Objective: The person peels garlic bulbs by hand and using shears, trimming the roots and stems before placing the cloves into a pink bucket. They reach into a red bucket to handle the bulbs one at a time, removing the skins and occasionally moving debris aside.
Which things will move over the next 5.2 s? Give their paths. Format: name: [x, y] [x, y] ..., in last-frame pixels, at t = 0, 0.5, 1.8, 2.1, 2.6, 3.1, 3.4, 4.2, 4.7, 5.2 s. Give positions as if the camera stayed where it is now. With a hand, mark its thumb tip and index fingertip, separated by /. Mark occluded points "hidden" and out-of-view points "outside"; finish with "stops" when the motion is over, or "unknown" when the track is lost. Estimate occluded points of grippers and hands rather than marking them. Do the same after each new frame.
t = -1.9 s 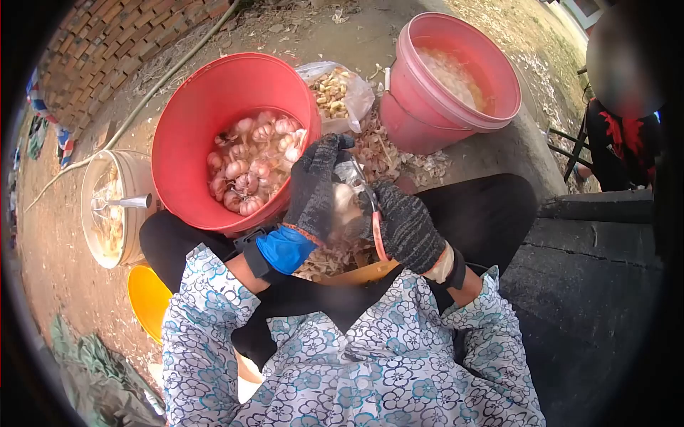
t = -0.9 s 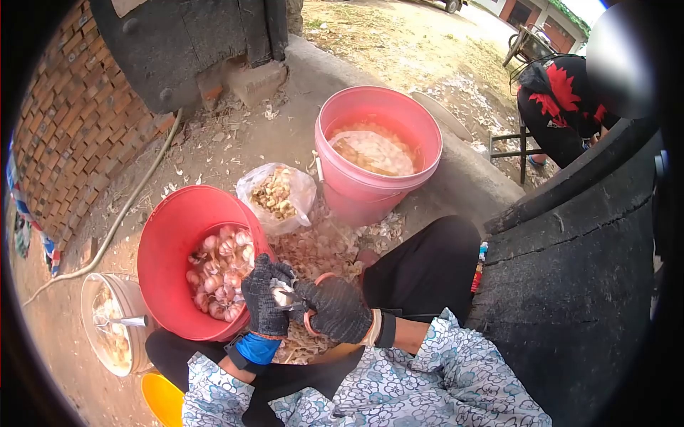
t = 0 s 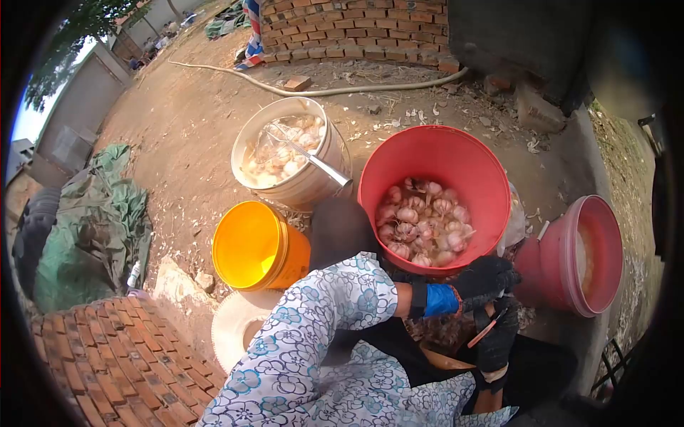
pink-handled shears: [497, 318] [540, 314] [502, 331] [513, 334] [516, 330] [525, 323] [500, 322] [513, 324] stops
partial garlic bulb: [487, 303] [484, 311] [492, 314] [493, 317] [496, 312] [499, 306] [496, 307] [488, 307] stops
garlic clove: hidden [527, 295] [513, 300] [513, 307] [510, 311] [520, 290] [511, 293] [517, 297] [514, 301] [507, 294]
left hand: [509, 283]/[509, 282] [519, 303]/[527, 300] [506, 309]/[514, 297] [506, 312]/[517, 301] [500, 313]/[521, 304] [515, 301]/[524, 286] [503, 299]/[514, 284] [516, 302]/[520, 293] [509, 307]/[515, 299] [505, 300]/[510, 289]
right hand: [483, 319]/[489, 305] [522, 314]/[534, 302] [504, 332]/[501, 321] [502, 340]/[497, 332] [497, 347]/[493, 335] [524, 321]/[523, 310] [501, 325]/[510, 307] [514, 321]/[515, 314] [501, 337]/[499, 323] [497, 320]/[501, 303]

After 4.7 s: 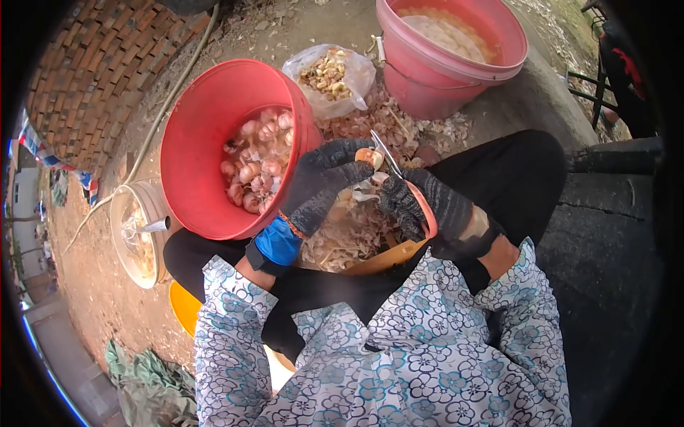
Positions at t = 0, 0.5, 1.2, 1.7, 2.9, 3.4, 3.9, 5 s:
pink-handled shears: [404, 179] [415, 173] [412, 164] [403, 163] [411, 164] [391, 196] [392, 187] [395, 170]
partial garlic bulb: [347, 199] [353, 194] [356, 215] [331, 210] [338, 202] [340, 194] [335, 200] [335, 205]
garlic clove: [369, 158] [357, 158] [367, 170] [350, 157] [354, 149] [356, 157] [356, 147] [348, 147]
left hand: [366, 172]/[370, 153] [359, 167]/[358, 149] [372, 186]/[368, 162] [349, 192]/[359, 163] [352, 164]/[359, 145] [352, 167]/[355, 143] [358, 162]/[363, 136] [350, 179]/[357, 155]
right hand: [404, 201]/[384, 190] [391, 181]/[379, 162] [395, 175]/[376, 168] [379, 172]/[368, 161] [420, 163]/[402, 140] [390, 222]/[377, 206] [389, 190]/[373, 194] [397, 180]/[386, 161]

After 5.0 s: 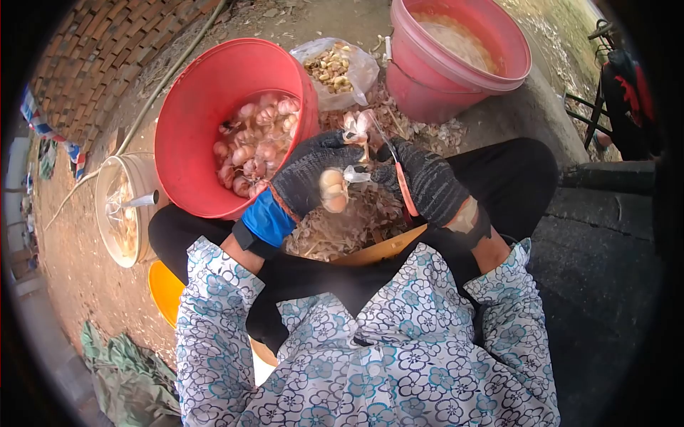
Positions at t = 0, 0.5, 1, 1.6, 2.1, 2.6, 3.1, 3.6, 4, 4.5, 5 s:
pink-handled shears: [397, 162] [385, 180] [409, 149] [414, 136] [417, 138] [409, 151] [402, 144] [378, 170] [390, 161] [367, 177] [365, 202]
partial garlic bulb: [335, 190] [337, 195] [341, 201] [352, 207] [348, 200] [343, 193] [346, 200] [341, 164] [347, 150] [345, 162] [337, 170]
garlic clove: [354, 135] [349, 139] [369, 153] [381, 171] [360, 156] [357, 139] [385, 140] hidden hidden hidden hidden
left hand: [352, 166]/[361, 143] [350, 182]/[359, 151] [372, 171]/[380, 149] [368, 176]/[375, 160] [366, 165]/[364, 148] [341, 137]/[361, 139] [351, 153]/[366, 151] [342, 140]/[345, 116] [325, 121]/[342, 118] [326, 132]/[337, 129] [320, 136]/[328, 137]
right hand: [398, 172]/[388, 152] [392, 183]/[389, 160] [396, 147]/[382, 131] [399, 140]/[394, 135] [399, 142]/[389, 141] [408, 153]/[402, 142] [399, 144]/[395, 119] [362, 178]/[362, 156] [369, 165]/[378, 151] [365, 177]/[361, 152] [356, 195]/[343, 183]

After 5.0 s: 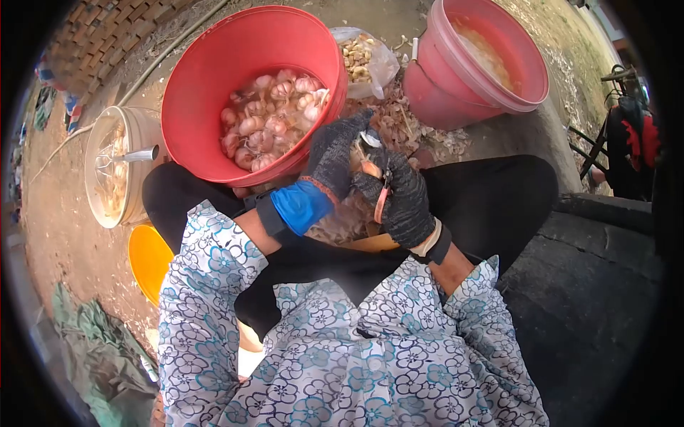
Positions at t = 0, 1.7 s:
pink-handled shears: [385, 189] [423, 183]
garlic clove: [371, 169] [398, 139]
left hand: [351, 116]/[357, 118] [397, 152]/[400, 135]
right hand: [376, 180]/[366, 167] [419, 195]/[404, 197]

